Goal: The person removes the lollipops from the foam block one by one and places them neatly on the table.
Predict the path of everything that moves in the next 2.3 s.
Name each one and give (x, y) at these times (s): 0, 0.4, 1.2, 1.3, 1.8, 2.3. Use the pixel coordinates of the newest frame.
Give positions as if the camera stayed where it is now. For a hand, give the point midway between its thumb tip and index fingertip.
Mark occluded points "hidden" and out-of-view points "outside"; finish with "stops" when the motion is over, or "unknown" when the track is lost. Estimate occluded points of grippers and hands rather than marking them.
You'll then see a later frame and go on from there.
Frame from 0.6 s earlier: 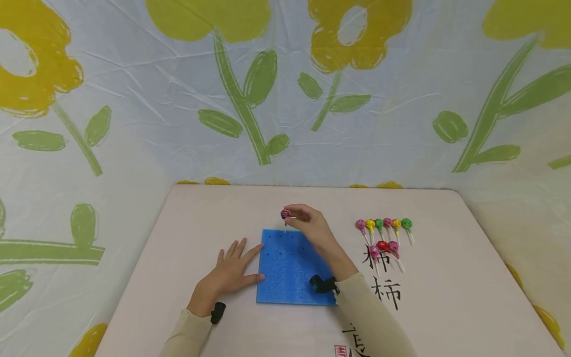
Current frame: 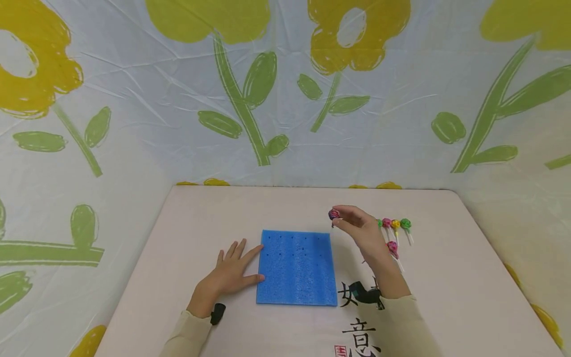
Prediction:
purple lollipop: (334, 215) (383, 218) (407, 243) (407, 244) (403, 246) hidden
right hand: (345, 214) (392, 218) (417, 240) (417, 241) (414, 244) unknown

